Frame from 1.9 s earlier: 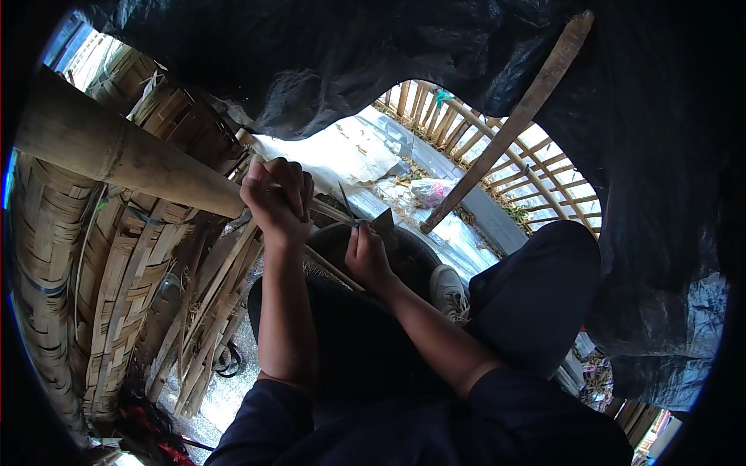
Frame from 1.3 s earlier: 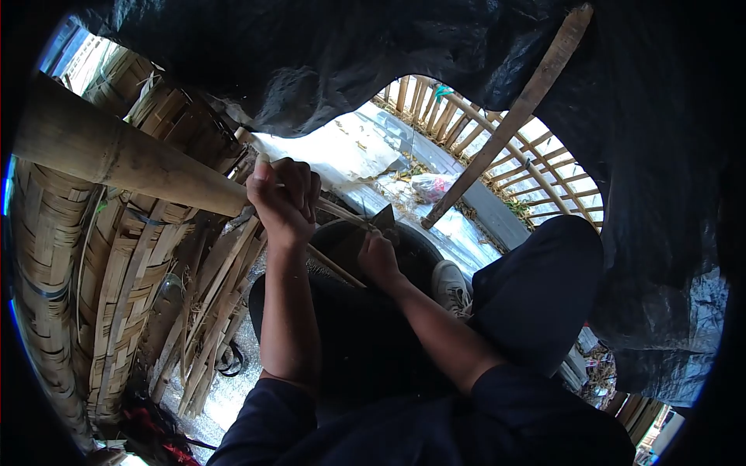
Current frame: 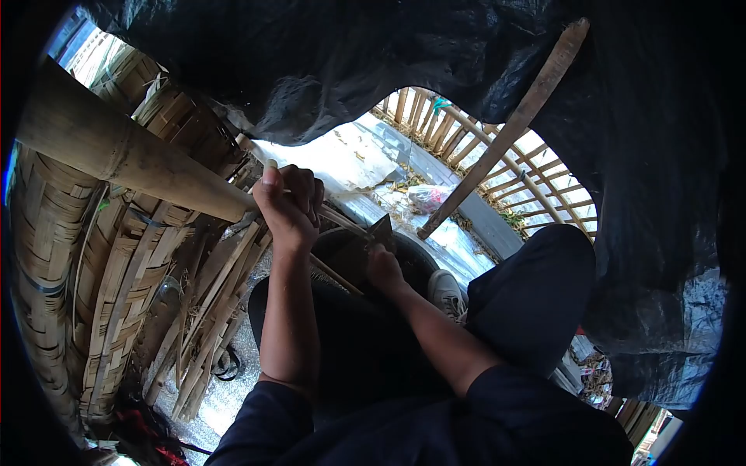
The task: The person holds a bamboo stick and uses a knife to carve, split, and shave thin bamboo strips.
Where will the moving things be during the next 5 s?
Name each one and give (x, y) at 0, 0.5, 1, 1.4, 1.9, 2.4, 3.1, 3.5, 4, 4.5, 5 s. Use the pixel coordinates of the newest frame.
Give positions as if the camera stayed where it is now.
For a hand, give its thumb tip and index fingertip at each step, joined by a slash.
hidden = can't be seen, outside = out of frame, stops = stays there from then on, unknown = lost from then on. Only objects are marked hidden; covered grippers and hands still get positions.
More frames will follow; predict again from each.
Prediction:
thin bamboo strip: (328, 213) (328, 215) (330, 214) (326, 215) (332, 216) (333, 209) (345, 213) (355, 216) (348, 205) (339, 201) (347, 205)
small carving knife: (373, 239) (375, 242) (366, 231) (382, 251) (375, 247) (374, 245) (376, 243) (378, 251) (374, 217) (392, 243) (384, 234)
left hand: (264, 166)/(296, 208) (263, 168)/(297, 211) (268, 167)/(301, 210) (254, 167)/(293, 209) (268, 169)/(301, 211) (263, 168)/(309, 197) (280, 181)/(317, 198) (295, 188)/(327, 201) (274, 182)/(315, 196) (259, 175)/(304, 189) (270, 174)/(313, 193)
right hand: (368, 252)/(373, 255) (379, 244)/(382, 250) (370, 245)/(374, 249) (380, 252)/(384, 257) (379, 252)/(383, 258) (375, 249)/(381, 256) (377, 248)/(383, 251) (379, 255)/(382, 259) (381, 233)/(383, 235) (384, 245)/(387, 244) (382, 243)/(385, 243)

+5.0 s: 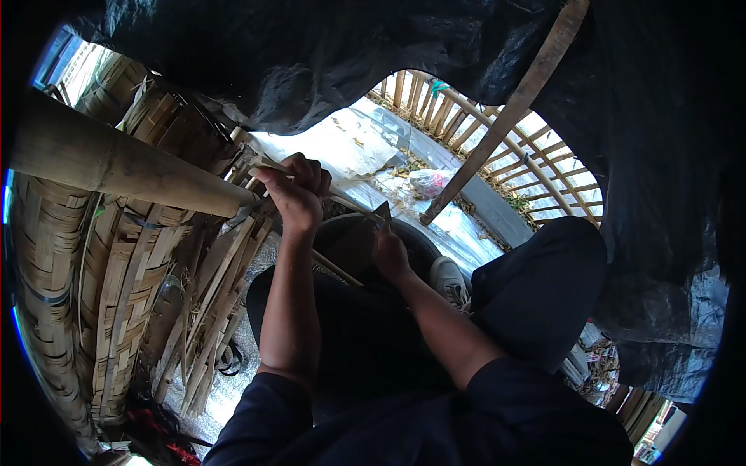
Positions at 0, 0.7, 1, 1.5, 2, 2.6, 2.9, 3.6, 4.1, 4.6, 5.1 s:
thin bamboo strip: (332, 198) (330, 196) (330, 195) (337, 188) (334, 189) (340, 208) (346, 208) (346, 195) (333, 207) (333, 196) (317, 200)
small carving knife: (381, 223) (386, 229) (388, 231) (387, 223) (388, 233) (386, 231) (385, 232) (384, 219) (384, 231) (390, 225) (355, 200)
left hand: (249, 171)/(298, 186) (250, 164)/(297, 181) (252, 164)/(298, 180) (269, 154)/(311, 173) (259, 155)/(301, 175) (262, 189)/(312, 202) (272, 193)/(319, 206) (272, 179)/(316, 191) (247, 184)/(296, 199) (249, 173)/(302, 195) (232, 167)/(276, 200)
right hand: (379, 232)/(383, 232) (386, 233)/(392, 237) (391, 231)/(395, 237) (390, 225)/(396, 231) (388, 236)/(393, 241) (387, 232)/(391, 236) (387, 233)/(391, 240) (385, 226)/(390, 233) (386, 234)/(389, 241) (391, 228)/(397, 230) (362, 219)/(363, 225)

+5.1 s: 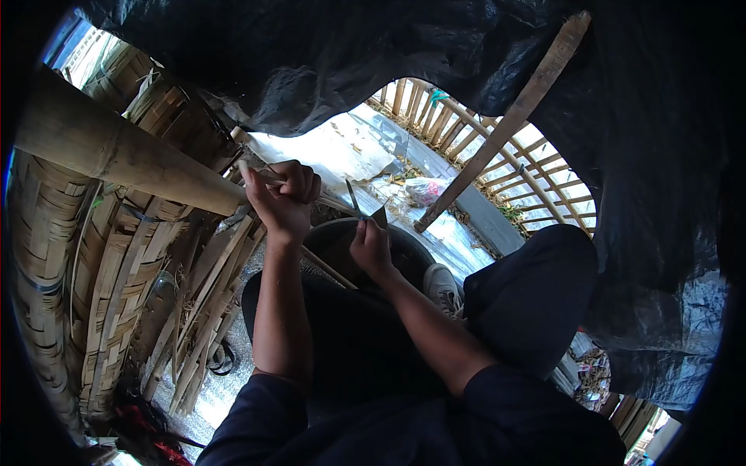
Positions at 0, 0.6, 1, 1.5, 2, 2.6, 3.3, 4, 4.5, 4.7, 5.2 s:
thin bamboo strip: (322, 199) (294, 191) (295, 189) (295, 192) (294, 192) (288, 194) (291, 192) (300, 193) stops
small carving knife: (354, 204) (346, 205) (371, 229) (356, 209) (363, 211) (373, 230) (375, 221) (381, 231) (382, 236) (381, 195) (383, 234)
left hand: (240, 163)/(281, 197) (210, 162)/(251, 190) (203, 158)/(244, 183) (207, 160)/(245, 188) (206, 157)/(245, 185) (205, 159)/(245, 187) (207, 158)/(245, 185) (219, 151)/(261, 181) (219, 156)/(265, 180) (216, 155)/(262, 178) (220, 158)/(268, 180)
right hand: (360, 222)/(361, 228) (351, 224)/(351, 230) (363, 229)/(367, 235) (362, 225)/(366, 231) (366, 224)/(368, 234) (374, 231)/(378, 241) (369, 227)/(375, 233) (380, 230)/(386, 242) (384, 239)/(387, 243) (384, 213)/(387, 220) (384, 240)/(388, 247)

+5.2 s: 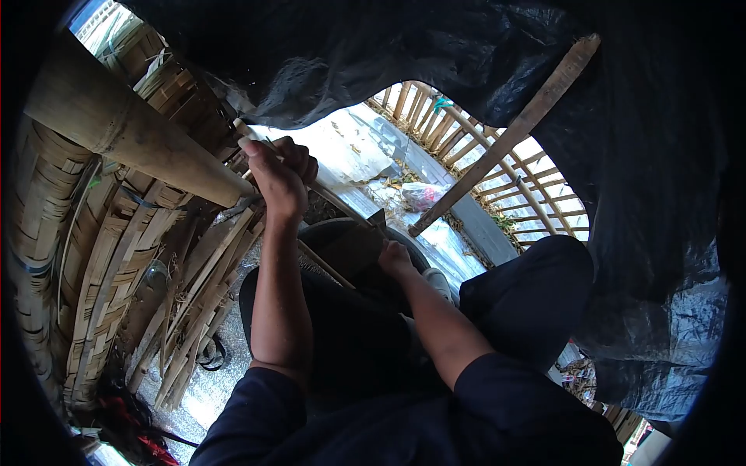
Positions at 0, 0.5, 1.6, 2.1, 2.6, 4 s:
thin bamboo strip: (319, 190) (308, 190) (342, 194) (332, 188) (318, 182) (328, 178)
small carving knife: (382, 235) (384, 238) (392, 207) (367, 207) (368, 210) (336, 192)
left hand: (238, 144)/(284, 171) (227, 144)/(272, 170) (291, 152)/(348, 170) (257, 146)/(297, 174) (222, 143)/(266, 165) (231, 137)/(275, 160)
right hand: (384, 241)/(387, 249) (385, 242)/(389, 251) (396, 218)/(389, 230) (370, 225)/(369, 236) (368, 224)/(368, 235) (334, 205)/(334, 208)

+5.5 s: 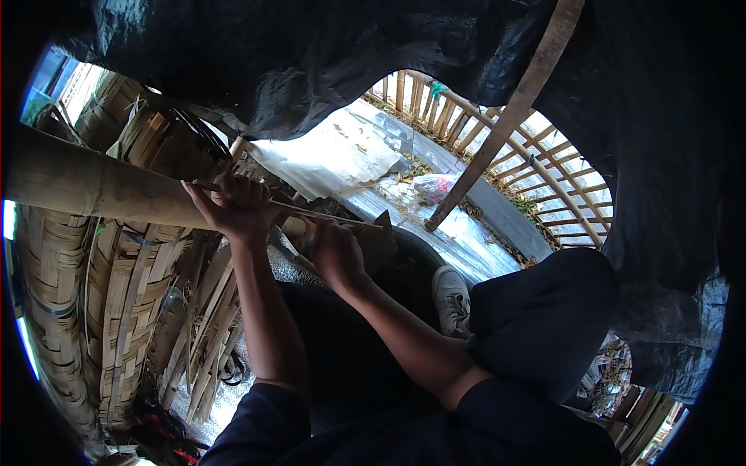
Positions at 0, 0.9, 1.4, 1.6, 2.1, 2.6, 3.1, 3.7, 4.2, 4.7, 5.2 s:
small carving knife: (312, 221) (328, 220) (303, 221) (355, 223) (356, 222) (356, 224) (331, 218) (313, 219) (308, 222) (345, 228) (378, 236)
right hand: (324, 225)/(327, 237) (329, 226)/(335, 231) (312, 227)/(316, 235) (347, 226)/(353, 233) (354, 230)/(356, 236) (352, 232)/(356, 234) (333, 228)/(337, 235) (315, 225)/(319, 236) (327, 223)/(330, 235) (346, 241)/(353, 247) (369, 240)/(373, 246)

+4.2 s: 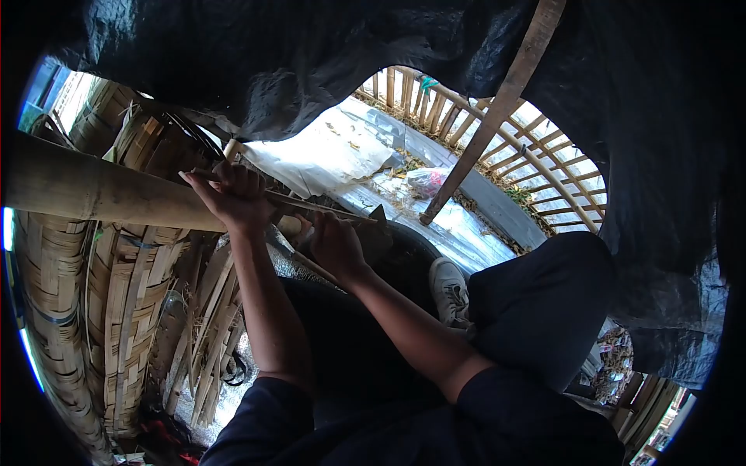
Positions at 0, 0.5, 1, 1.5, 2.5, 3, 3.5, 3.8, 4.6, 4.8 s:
thin bamboo strip: (284, 199) (283, 202) (283, 206) (281, 204) (283, 204) (285, 204) (295, 205) (298, 210) (315, 205) (320, 204)
small carving knife: (303, 218) (340, 223) (373, 230) (358, 223) (335, 210) (377, 230) (364, 222) (379, 233) (385, 224) (386, 220)
left hand: (184, 176)/(225, 191) (181, 178)/(222, 192) (180, 182)/(221, 197) (181, 180)/(222, 192) (184, 179)/(228, 191) (187, 179)/(230, 193) (200, 175)/(250, 188) (208, 180)/(259, 196) (218, 180)/(272, 199) (227, 180)/(282, 199)
right hand: (322, 218)/(325, 230) (341, 236)/(348, 242) (364, 234)/(368, 241) (354, 230)/(361, 235) (341, 224)/(344, 231) (375, 231)/(380, 238) (362, 229)/(370, 239) (379, 239)/(386, 251) (387, 229)/(392, 234) (386, 228)/(391, 232)

